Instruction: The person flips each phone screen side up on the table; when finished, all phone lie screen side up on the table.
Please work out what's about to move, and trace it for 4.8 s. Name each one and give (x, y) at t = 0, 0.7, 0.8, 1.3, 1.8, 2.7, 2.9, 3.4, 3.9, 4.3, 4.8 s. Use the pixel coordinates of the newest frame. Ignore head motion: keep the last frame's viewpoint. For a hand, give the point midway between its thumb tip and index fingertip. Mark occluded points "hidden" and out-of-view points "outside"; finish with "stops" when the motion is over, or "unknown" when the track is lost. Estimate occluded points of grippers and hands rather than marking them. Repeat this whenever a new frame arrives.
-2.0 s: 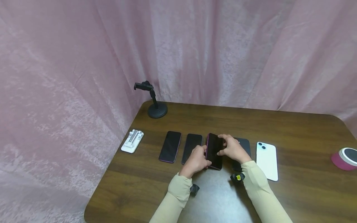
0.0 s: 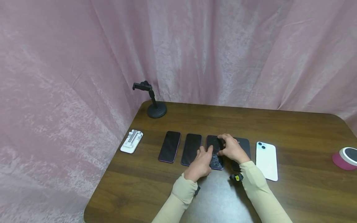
left hand: (209, 156) (211, 152) (212, 151) (221, 145) (230, 149) (238, 157) stops
right hand: (216, 145) (218, 139) (219, 137) (226, 132) (233, 134) (239, 140) (240, 141) (241, 143) (241, 143) (241, 142) (242, 140)

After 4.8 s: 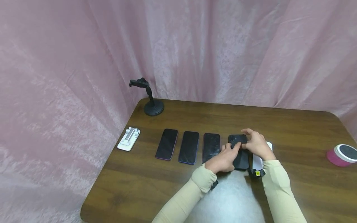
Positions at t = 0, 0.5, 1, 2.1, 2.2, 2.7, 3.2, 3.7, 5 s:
black phone: (239, 152) (237, 150) (234, 150) (231, 150) (231, 150) (233, 150) (235, 152) stops
left hand: (235, 154) (239, 151) (235, 149) (230, 152) (230, 154) (228, 154) (229, 157) (227, 154) (234, 156)
right hand: (239, 138) (237, 134) (235, 131) (229, 140) (229, 140) (228, 141) (230, 142) (233, 143) (234, 144)

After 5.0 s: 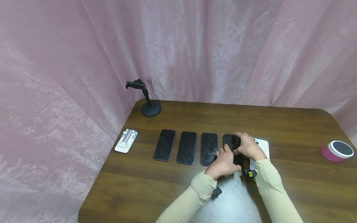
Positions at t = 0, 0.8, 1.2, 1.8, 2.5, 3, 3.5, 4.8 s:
left hand: (231, 155) (231, 149) (238, 149) (248, 151) (251, 157) (254, 161) (254, 162) (254, 165)
right hand: (231, 143) (235, 134) (242, 132) (255, 135) (259, 143) stops

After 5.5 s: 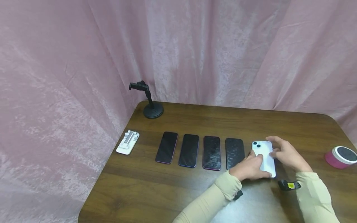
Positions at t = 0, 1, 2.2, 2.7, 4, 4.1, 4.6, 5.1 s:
left hand: (264, 166) (266, 159) (261, 153) (262, 156) (254, 161) (254, 160) (256, 159) (258, 162)
right hand: (265, 146) (264, 141) (258, 144) (256, 146) (262, 155) stops

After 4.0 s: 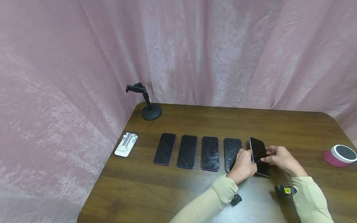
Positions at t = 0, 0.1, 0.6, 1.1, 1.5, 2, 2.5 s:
right hand: (260, 155) (261, 154) (261, 155) (261, 154) (260, 152) (262, 143) unknown

